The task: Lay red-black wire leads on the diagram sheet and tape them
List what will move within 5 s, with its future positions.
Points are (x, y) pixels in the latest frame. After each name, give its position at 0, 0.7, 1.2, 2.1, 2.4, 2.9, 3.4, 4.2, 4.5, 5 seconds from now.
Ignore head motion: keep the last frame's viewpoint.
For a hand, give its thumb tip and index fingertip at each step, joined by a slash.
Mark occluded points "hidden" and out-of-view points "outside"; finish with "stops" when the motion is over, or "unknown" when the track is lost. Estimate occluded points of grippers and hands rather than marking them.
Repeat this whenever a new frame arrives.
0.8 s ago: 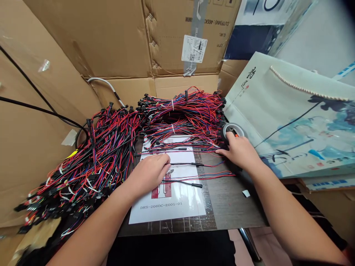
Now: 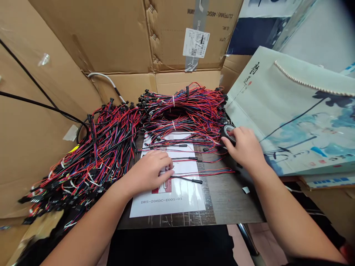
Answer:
red-black wire lead with connectors: (186, 174) (184, 171) (184, 170) stops
left hand: (173, 172)/(169, 171) (170, 167)/(170, 168) (165, 166)/(167, 164) (154, 175)/(162, 170) (158, 175)/(161, 170) (148, 171)/(150, 171) (169, 170)/(169, 172) stops
right hand: (223, 138)/(228, 136) (196, 174)/(196, 172) (198, 174)/(199, 175) (202, 169)/(201, 170) (201, 170)/(199, 169) (203, 168)/(199, 169) (198, 170)/(195, 169) (248, 158)/(243, 154) (240, 167)/(239, 166) (247, 188)/(248, 192)

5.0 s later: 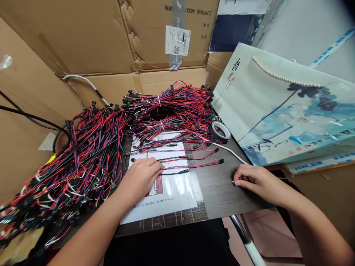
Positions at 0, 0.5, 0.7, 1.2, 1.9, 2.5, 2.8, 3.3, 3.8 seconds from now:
black tape roll: (220, 132) (220, 132) (220, 132) (220, 132) (220, 132) (220, 132) (219, 131) (190, 151) (185, 157)
small white paper scrap: (234, 183) (233, 184) (234, 175) hidden hidden hidden hidden hidden hidden
left hand: (161, 169)/(161, 171) (161, 170)/(162, 171) (160, 170)/(161, 171) (160, 170)/(161, 172) (159, 171)/(160, 173) (160, 170)/(161, 173) (162, 170)/(163, 172) (175, 164)/(182, 145) (175, 163)/(181, 151)
right hand: (236, 181)/(237, 185) (236, 183)/(238, 186) (235, 175)/(237, 178) (236, 155)/(233, 152) (230, 149)/(233, 151) (227, 151)/(230, 142) (224, 141)/(226, 136) (198, 164)/(195, 158) (187, 167)/(186, 158)

